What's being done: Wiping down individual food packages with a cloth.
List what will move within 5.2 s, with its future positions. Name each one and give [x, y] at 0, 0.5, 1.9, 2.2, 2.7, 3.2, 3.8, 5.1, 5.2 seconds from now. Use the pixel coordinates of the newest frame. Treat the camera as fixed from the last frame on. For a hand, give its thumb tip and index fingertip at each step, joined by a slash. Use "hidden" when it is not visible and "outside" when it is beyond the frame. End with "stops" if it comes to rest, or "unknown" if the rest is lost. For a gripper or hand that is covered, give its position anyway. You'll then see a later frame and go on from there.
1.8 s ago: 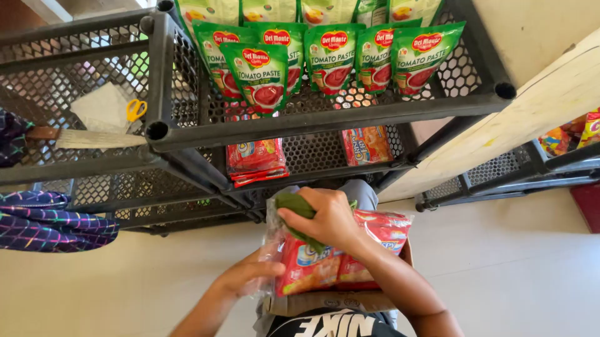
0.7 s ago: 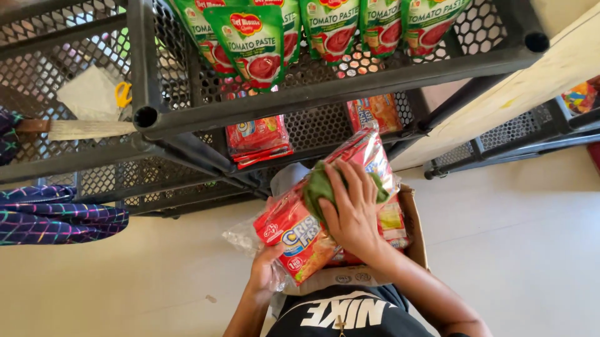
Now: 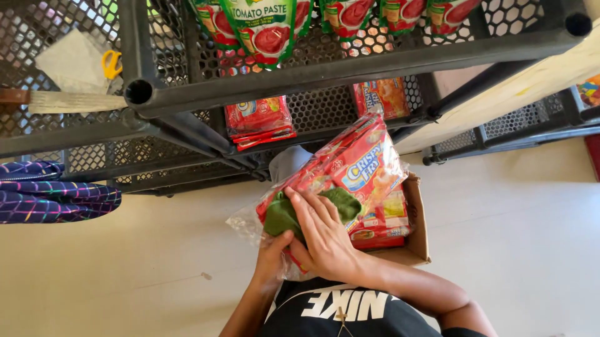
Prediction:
green cloth: [305, 210] [296, 217] [320, 209] [307, 200] [342, 196] [333, 202] [349, 190] [354, 200] [350, 193]
plastic-wrapped bundle of red Crispy Fry packets: [330, 189] [331, 189] [331, 190] [334, 192] [352, 193] [359, 187] [356, 192] stops
left hand: [290, 231]/[289, 207] [295, 230]/[292, 209] [278, 227]/[289, 208] [301, 246]/[290, 211] [311, 248]/[306, 215] [306, 238]/[309, 211] [300, 220]/[301, 201] [303, 230]/[304, 216] [305, 232]/[304, 215]
right hand: [293, 239]/[296, 196] [340, 237]/[330, 191] [308, 224]/[305, 193] [297, 215]/[294, 184] [318, 206]/[323, 184] [296, 213]/[308, 194] [313, 189]/[324, 181] [299, 214]/[306, 199] [303, 210]/[310, 196]

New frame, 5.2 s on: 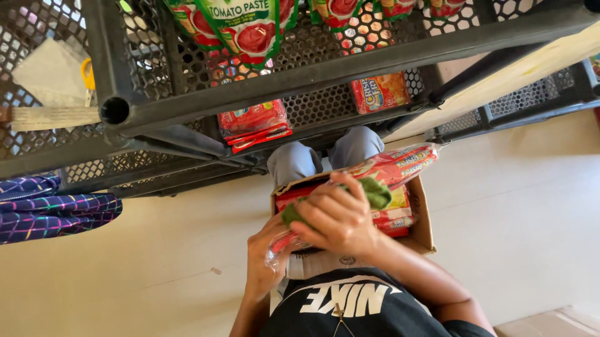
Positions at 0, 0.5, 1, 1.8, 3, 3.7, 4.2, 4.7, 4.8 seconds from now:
green cloth: [342, 198] [359, 165] [328, 183] [321, 191] [301, 206] [330, 182] [330, 190] [335, 202] [339, 198]
plastic-wrapped bundle of red Crispy Fry packets: [354, 195] [338, 188] [330, 187] [330, 182] [330, 180] [329, 186] [326, 180] stops
left hand: [300, 238]/[298, 221] [282, 228]/[294, 201] [260, 211]/[281, 190] [280, 238]/[294, 213] [280, 251]/[294, 223] [306, 257]/[298, 213] [287, 227]/[294, 210] [277, 217]/[295, 206] [279, 217]/[296, 206]
right hand: [294, 219]/[301, 204] [339, 162]/[348, 153] [312, 190]/[310, 177] [304, 205]/[299, 184] [287, 223]/[278, 204] [317, 183]/[315, 165] [322, 194]/[321, 171] [337, 222]/[329, 200] [348, 210]/[342, 192]

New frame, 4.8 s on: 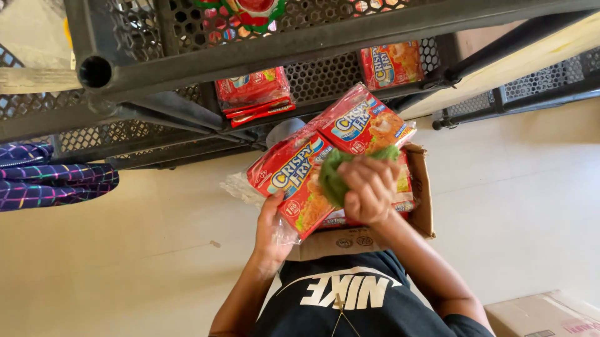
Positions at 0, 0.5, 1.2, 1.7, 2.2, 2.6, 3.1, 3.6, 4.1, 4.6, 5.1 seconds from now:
green cloth: [341, 174] [348, 186] [337, 196] [333, 190] [346, 156] [339, 189] [365, 182] [385, 152] [372, 153] [405, 131] [385, 138]
plastic-wrapped bundle of red Crispy Fry packets: [326, 157] [330, 158] [334, 155] [344, 153] [341, 161] [348, 157] [359, 164] [353, 166] [354, 162] [346, 177] [337, 180]
left hand: [277, 192]/[295, 182] [291, 201]/[301, 189] [287, 209]/[301, 198] [320, 245]/[324, 214] [309, 238]/[314, 212] [308, 233]/[310, 203] [309, 229]/[315, 187] [297, 240]/[291, 185] [353, 187]/[328, 133] [355, 195]/[330, 176] [343, 200]/[323, 186]
right hand: [350, 186]/[345, 168] [361, 200]/[351, 178] [318, 219]/[307, 192] [312, 208]/[307, 177] [343, 155]/[348, 125] [312, 219]/[310, 192] [335, 204]/[336, 176] [361, 160]/[373, 142] [349, 166]/[355, 148] [388, 135]/[397, 123] [368, 149]/[374, 138]

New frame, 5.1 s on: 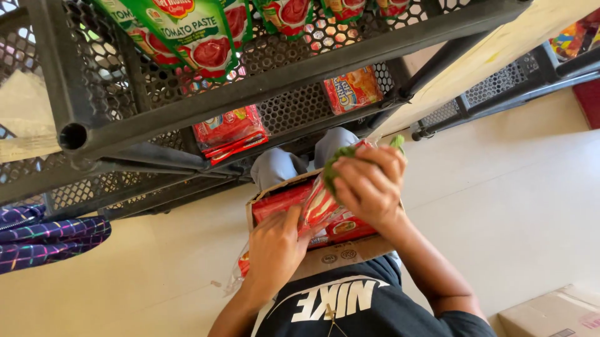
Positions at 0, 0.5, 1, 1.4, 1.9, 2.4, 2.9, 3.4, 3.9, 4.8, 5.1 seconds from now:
green cloth: [349, 163] [345, 162] [339, 152] [330, 163] [338, 161] [342, 163] [333, 161] [349, 186] [338, 184] [316, 196] [331, 179]
plastic-wrapped bundle of red Crispy Fry packets: [314, 206] [313, 207] [311, 195] [309, 189] [310, 189] [305, 187] [297, 192] [300, 191] [295, 199] [301, 194] [303, 205]
left hand: [321, 224]/[301, 214] [320, 230]/[296, 215] [308, 219]/[291, 198] [312, 221]/[295, 196] [313, 223]/[297, 199] [303, 221]/[291, 197] [298, 228]/[286, 206] [297, 240]/[276, 198] [301, 213]/[276, 196] [308, 216]/[282, 202] [314, 220]/[288, 203]
right hand: [335, 174]/[339, 164] [319, 178]/[322, 165] [330, 164]/[331, 150] [322, 168]/[323, 156] [332, 158]/[336, 148] [339, 162]/[345, 147] [331, 162]/[334, 148] [351, 178]/[341, 167] [336, 185]/[344, 161] [311, 204]/[315, 182] [334, 173]/[335, 156]

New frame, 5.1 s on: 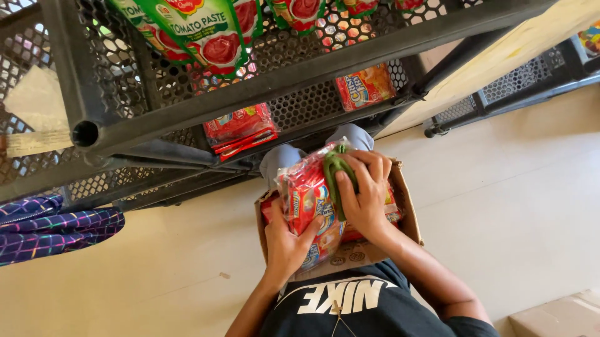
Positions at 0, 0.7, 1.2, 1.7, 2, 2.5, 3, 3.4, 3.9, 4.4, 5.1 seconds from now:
green cloth: [337, 176] [325, 190] [357, 170] [334, 178] [338, 176] [346, 177] [352, 165] [365, 187] [365, 191] [367, 192] [376, 204]
plastic-wrapped bundle of red Crispy Fry packets: [309, 201] [318, 215] [324, 209] [323, 228] [320, 232] [323, 234] [323, 233] [328, 234] stops
left hand: [320, 217]/[294, 199] [326, 225]/[303, 198] [329, 226]/[308, 202] [320, 233]/[299, 188] [326, 200]/[312, 183] [325, 198]/[318, 177] [336, 178]/[331, 177] [335, 200]/[331, 200] [328, 214]/[327, 212] [323, 218]/[323, 216] [331, 232]/[337, 222]
right hand: [341, 170]/[342, 153] [314, 189]/[314, 177] [365, 150]/[366, 142] [305, 194]/[315, 174] [319, 175]/[325, 164] [328, 173]/[335, 158] [368, 133]/[356, 133] [353, 197]/[346, 181] [355, 205]/[351, 174] [355, 211]/[357, 184] [365, 226]/[355, 202]

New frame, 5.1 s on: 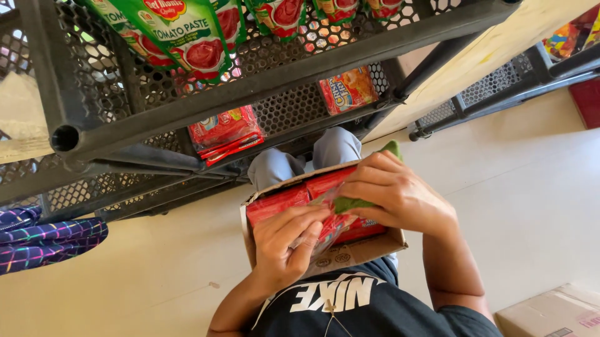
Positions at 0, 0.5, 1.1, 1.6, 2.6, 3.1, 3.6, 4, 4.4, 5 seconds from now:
green cloth: [361, 192] [404, 164] [362, 193] [382, 189] [372, 192] [330, 229] [292, 204] [250, 238] [232, 208] [239, 233]
plastic-wrapped bundle of red Crispy Fry packets: [319, 225] [320, 219] [314, 219] [322, 220] [280, 194] [303, 188] [323, 197] [303, 187] [310, 187] [307, 184]
left hand: [318, 220]/[323, 211] [293, 220]/[301, 209] [295, 216]/[301, 207] [293, 214]/[305, 206] [195, 274]/[246, 201] [248, 239]/[234, 197] [239, 224]/[245, 189] [218, 219]/[240, 182] [219, 222]/[237, 186] [206, 224]/[239, 196]
right hand: [351, 214]/[341, 191] [388, 173]/[385, 159] [340, 193]/[343, 176] [376, 182]/[386, 159] [310, 214]/[314, 181] [306, 255]/[281, 241] [289, 184]/[294, 157] [246, 241]/[236, 220] [221, 202]/[211, 188] [229, 234]/[214, 220]

